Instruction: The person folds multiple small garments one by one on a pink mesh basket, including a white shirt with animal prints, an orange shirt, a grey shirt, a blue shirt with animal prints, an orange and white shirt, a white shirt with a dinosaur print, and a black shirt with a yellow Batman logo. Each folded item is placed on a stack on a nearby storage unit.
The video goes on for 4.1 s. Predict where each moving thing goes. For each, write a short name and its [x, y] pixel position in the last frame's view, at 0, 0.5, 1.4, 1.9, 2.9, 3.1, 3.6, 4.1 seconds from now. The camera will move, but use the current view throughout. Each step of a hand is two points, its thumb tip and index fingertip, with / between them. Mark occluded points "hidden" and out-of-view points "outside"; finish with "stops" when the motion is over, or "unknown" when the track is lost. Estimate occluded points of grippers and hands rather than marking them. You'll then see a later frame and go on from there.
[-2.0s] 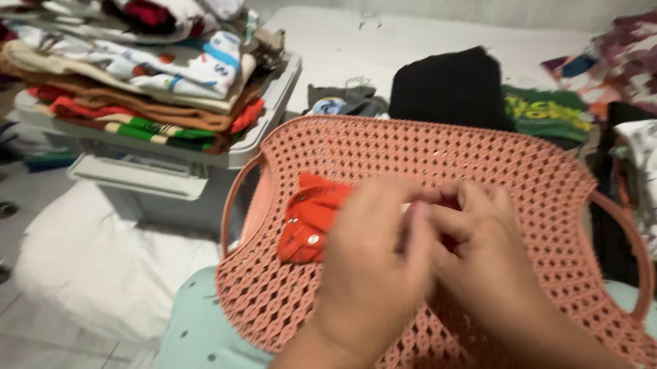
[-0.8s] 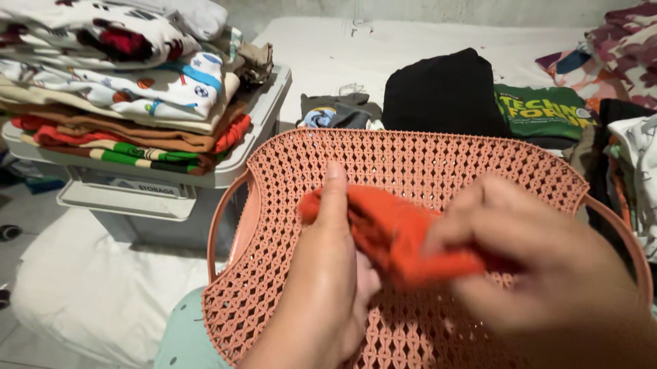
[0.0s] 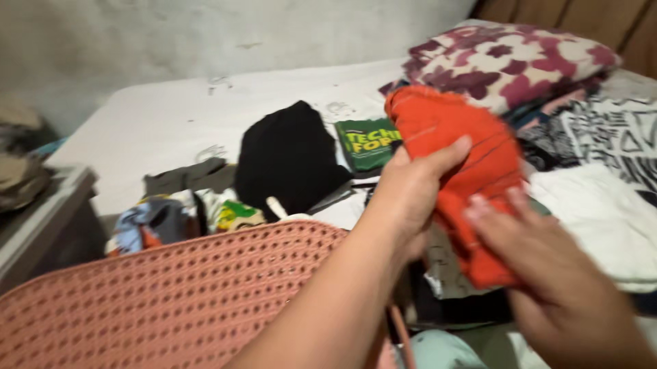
red-orange baby onesie: [470, 179] [432, 187] [420, 203] stops
grey knit cat-face beanie: [164, 218] [164, 218] [164, 218] [164, 218] [133, 202] [126, 199] [203, 262] [201, 330]
left hand: [457, 143]/[455, 137] [466, 218]/[466, 182] [282, 200]/[286, 201] [244, 204]/[241, 203] [118, 213]/[125, 211] [121, 203]/[104, 196] [137, 288]/[126, 253] [128, 342]/[115, 353]
right hand: [522, 277]/[475, 221] [494, 300]/[461, 258] [306, 220]/[312, 217] [312, 232]/[319, 228] [174, 235]/[184, 224] [162, 197]/[164, 194] [284, 239]/[289, 228] [280, 283]/[293, 283]

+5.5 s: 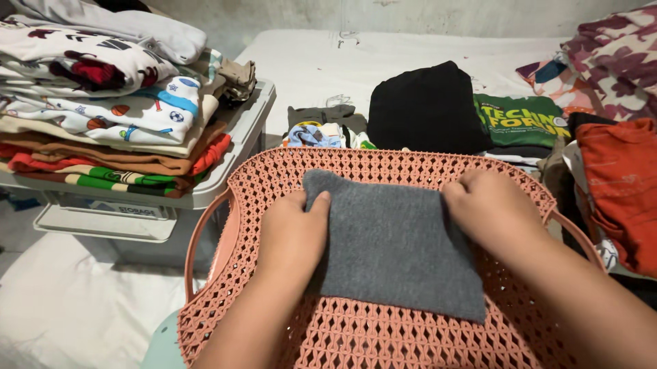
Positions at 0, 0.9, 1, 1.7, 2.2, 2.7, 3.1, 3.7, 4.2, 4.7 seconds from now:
grey knit cat-face beanie: [395, 244] [402, 235] [404, 234] [445, 170] [411, 221] [414, 217] [583, 221] outside hidden hidden
left hand: [325, 194]/[316, 211] [330, 218]/[302, 202] [341, 212]/[296, 183] [322, 198]/[330, 173] [339, 224]/[321, 228] [391, 209]/[381, 187] [545, 152]/[490, 124] outside [364, 106]/[348, 102] [326, 142]/[318, 150]
right hand: [455, 184]/[462, 193] [494, 219]/[502, 204] [469, 209]/[484, 177] [535, 186]/[532, 172] [466, 211]/[479, 219] [415, 227]/[413, 175] [586, 164]/[546, 163] outside [499, 100]/[506, 96] [320, 148]/[322, 137]

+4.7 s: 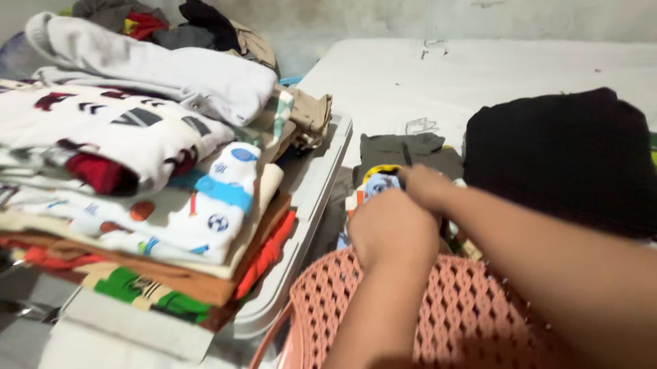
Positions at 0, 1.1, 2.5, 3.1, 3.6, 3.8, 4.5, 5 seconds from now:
light blue animal-print onesie: [378, 189] [611, 339] outside outside outside outside [478, 330] outside
left hand: [418, 213]/[402, 219] [507, 323]/[505, 285] outside/[476, 331] outside outside outside outside outside
right hand: [394, 196]/[397, 179] [579, 339]/[598, 308] outside outside outside outside outside outside

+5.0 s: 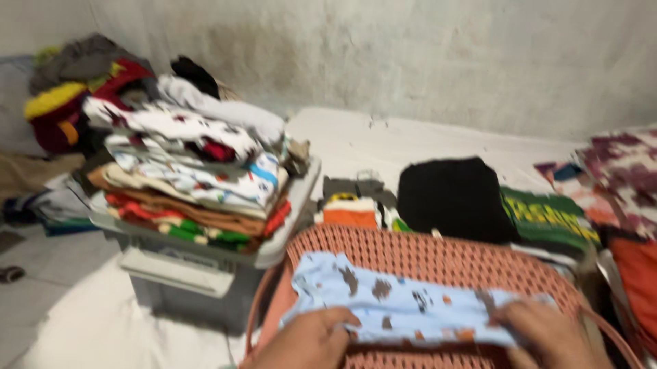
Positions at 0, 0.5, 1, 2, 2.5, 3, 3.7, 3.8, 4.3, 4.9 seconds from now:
light blue animal-print onesie: [411, 305] [424, 360] [433, 339] [439, 294] [441, 312] [436, 316] [439, 337] [517, 346] [458, 338] [418, 327]
left hand: [344, 334]/[356, 330] [346, 332]/[337, 325] [330, 256]/[328, 245] [338, 289]/[328, 281] [351, 312]/[331, 289] [350, 258]/[352, 241] [398, 307]/[402, 286] [419, 321]/[414, 290] [419, 329]/[410, 293] outside/[560, 333]
right hand: [509, 345]/[496, 322] [531, 337]/[528, 329] [532, 301]/[530, 287] [559, 329]/[556, 325] [548, 341]/[555, 323] [506, 288]/[506, 271] [474, 320]/[461, 289] [439, 325]/[432, 285] [506, 338]/[499, 292] [572, 339]/[587, 338]

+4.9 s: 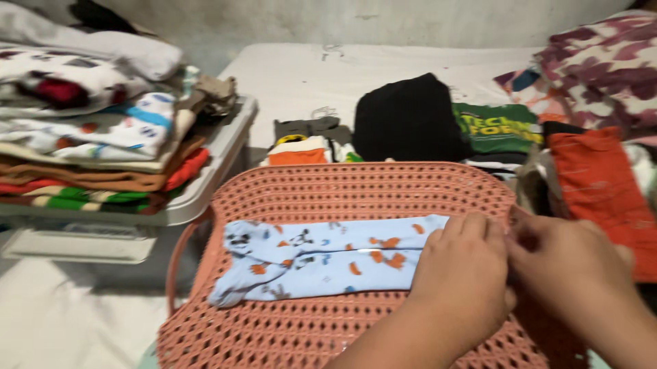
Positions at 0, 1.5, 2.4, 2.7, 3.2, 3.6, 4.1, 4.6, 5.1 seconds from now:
light blue animal-print onesie: [359, 256] [325, 259] [331, 262] [351, 242] [515, 248] [642, 217] [639, 188] [633, 204] [633, 204]
orange and white 'tiny kisses' shirt: [298, 156] [298, 156] [298, 156] [298, 156] [298, 156] [298, 156] [298, 156] [298, 156] [325, 167]
left hand: [492, 279]/[486, 237] [302, 259]/[292, 231] [282, 213]/[328, 236] [327, 208]/[342, 192] [536, 217]/[527, 197] outside/[652, 169] [643, 186]/[597, 171] [528, 145]/[515, 118] [319, 148]/[306, 140]
right hand: [502, 241]/[517, 238] [334, 285]/[328, 240] [356, 299]/[351, 278] [392, 300]/[395, 240] [555, 233]/[535, 220] outside [621, 237]/[626, 193] [535, 172]/[537, 144] [328, 152]/[328, 148]

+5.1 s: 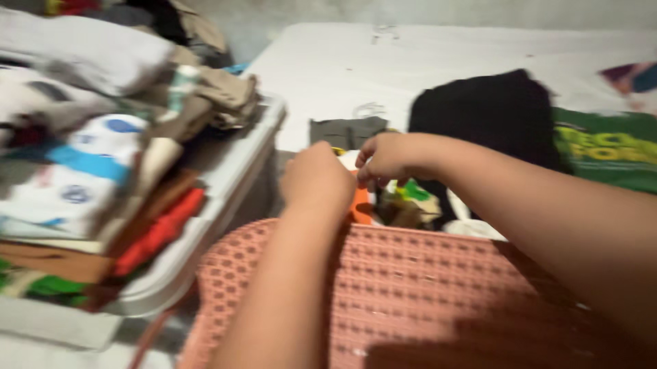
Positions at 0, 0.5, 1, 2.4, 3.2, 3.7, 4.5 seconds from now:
orange and white 'tiny kisses' shirt: [357, 197] [294, 195] [380, 158] [484, 343] outside outside outside
left hand: [351, 178]/[333, 164] [338, 178]/[327, 170] [305, 194]/[312, 168] [301, 187]/[306, 218] [314, 200]/[295, 164] [299, 302]/[296, 304] outside
right hand: [362, 177]/[363, 167] [351, 185]/[353, 166] [500, 177]/[495, 147] [631, 278]/[613, 281] outside [543, 359]/[577, 321] unknown

